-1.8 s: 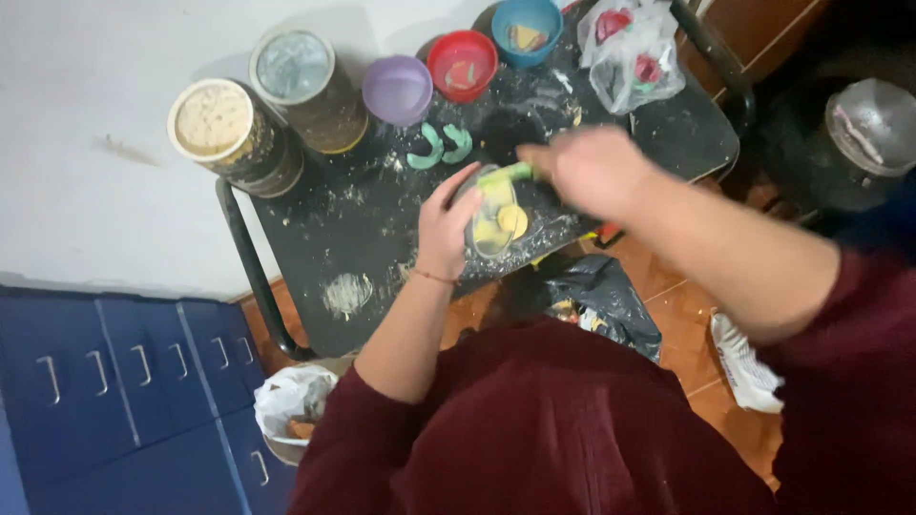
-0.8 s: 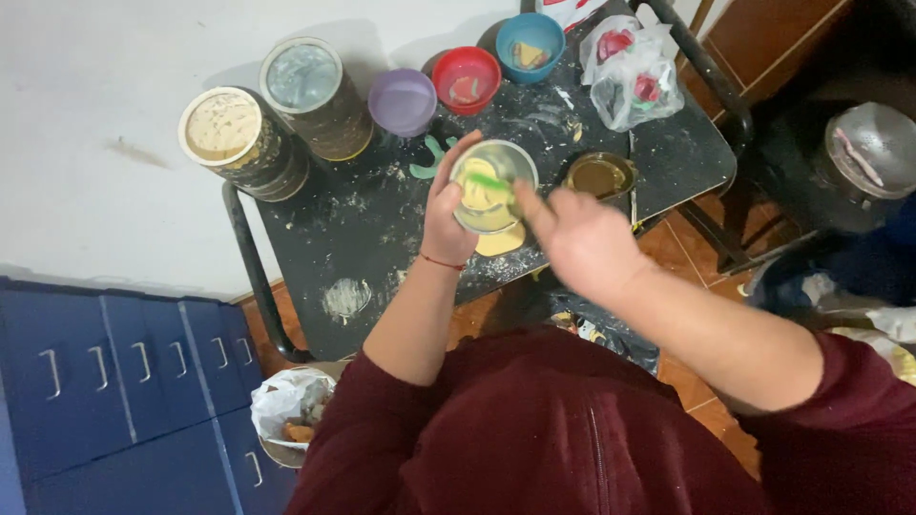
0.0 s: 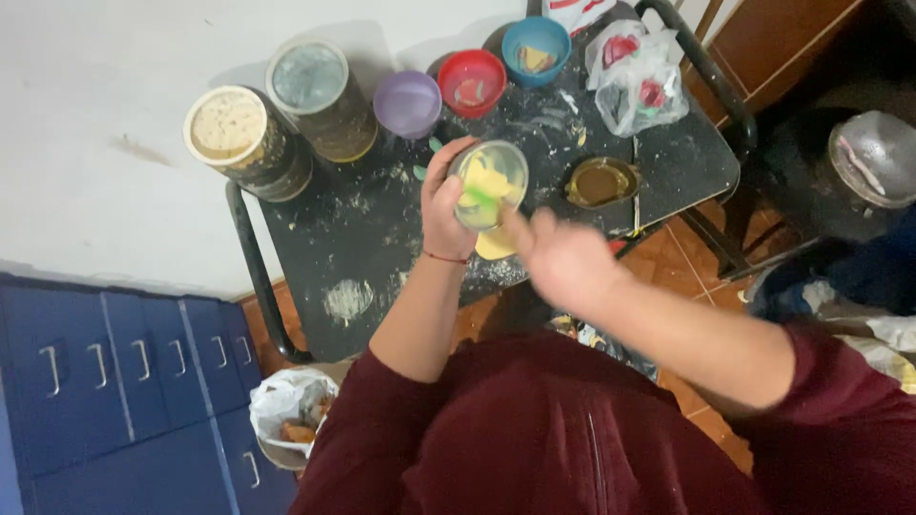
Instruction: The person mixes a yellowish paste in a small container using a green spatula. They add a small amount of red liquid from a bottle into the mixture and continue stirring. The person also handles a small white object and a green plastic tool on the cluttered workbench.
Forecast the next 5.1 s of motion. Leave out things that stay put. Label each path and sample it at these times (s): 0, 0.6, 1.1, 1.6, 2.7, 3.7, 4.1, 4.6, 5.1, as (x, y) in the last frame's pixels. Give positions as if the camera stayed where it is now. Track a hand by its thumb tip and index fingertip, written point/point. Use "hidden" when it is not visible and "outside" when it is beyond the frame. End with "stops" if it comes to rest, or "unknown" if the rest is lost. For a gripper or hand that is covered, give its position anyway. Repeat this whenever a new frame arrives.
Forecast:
clear plastic mixing cup: (488, 185) (485, 187) (486, 182) (476, 192) (448, 210) (414, 216) (432, 222) (409, 224) (396, 214)
green spatula: (501, 209) (512, 188) (527, 156) (490, 240) (524, 219) (538, 212) (502, 221) (510, 234) (431, 175)
left hand: (457, 184)/(469, 149) (457, 183)/(463, 147) (466, 184)/(466, 149) (428, 200)/(449, 161) (409, 190)/(438, 183) (371, 217)/(380, 197) (386, 217)/(401, 202) (373, 218)/(394, 205) (389, 244)/(385, 226)
right hand: (542, 239)/(516, 194) (545, 233)/(513, 191) (564, 191)/(535, 159) (494, 252)/(483, 258) (553, 235)/(524, 214) (548, 241)/(538, 230) (535, 229)/(522, 209) (522, 253)/(509, 238) (438, 200)/(435, 200)

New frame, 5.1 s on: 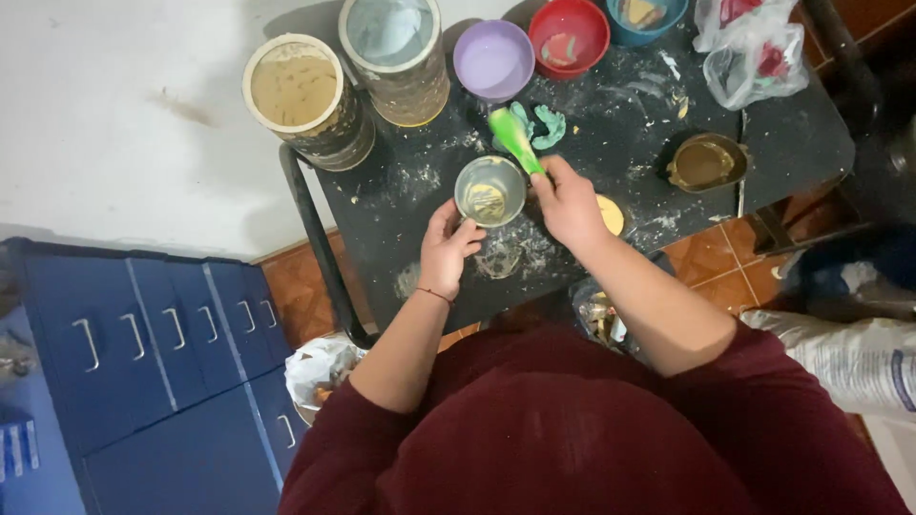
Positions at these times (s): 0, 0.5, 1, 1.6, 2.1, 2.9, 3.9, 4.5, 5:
green spatula: (521, 147) (487, 178) (500, 178) stops
green dental cast with pink denture: (560, 49) (560, 49) (560, 49) (560, 49) (580, 20) outside (765, 294) (725, 325) (699, 345)
left hand: (470, 222)/(461, 200) (467, 219)/(456, 205) (472, 204)/(466, 204) (449, 260)/(441, 252) (436, 340)/(432, 329) (462, 332)/(460, 321) (369, 449)/(377, 435) (401, 475)/(409, 459) (452, 430)/(457, 415)
right hand: (535, 179)/(528, 177) (541, 222)/(510, 198) (546, 206)/(557, 178) (611, 37)/(605, 21) (583, 55)/(575, 39) outside (755, 289)/(784, 287) (780, 344)/(798, 349) (698, 340)/(717, 337)

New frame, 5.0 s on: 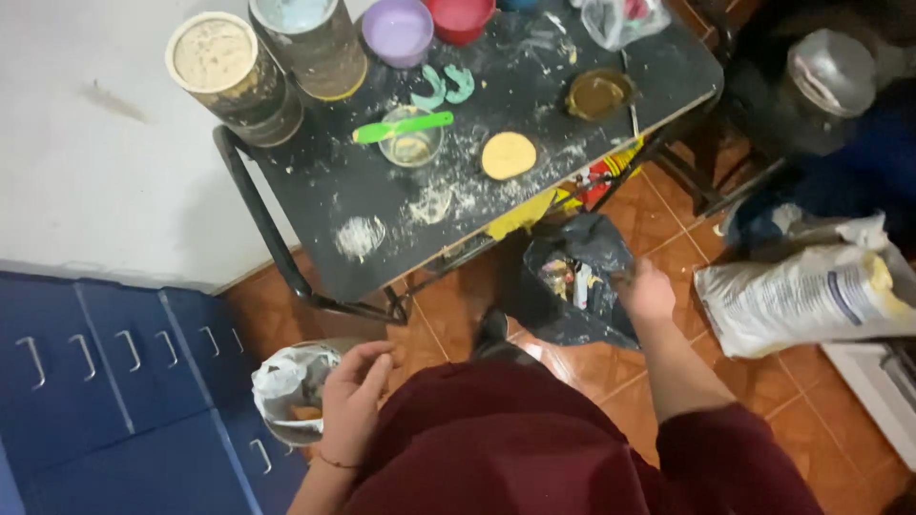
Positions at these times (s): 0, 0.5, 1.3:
green dental cast with pink denture: (621, 278) (525, 157) (517, 169)
left hand: (387, 364)/(391, 353) (468, 271)/(470, 263) (492, 219)/(492, 209)
right hand: (620, 273)/(635, 268) (532, 158)/(531, 139) (532, 152)/(534, 140)

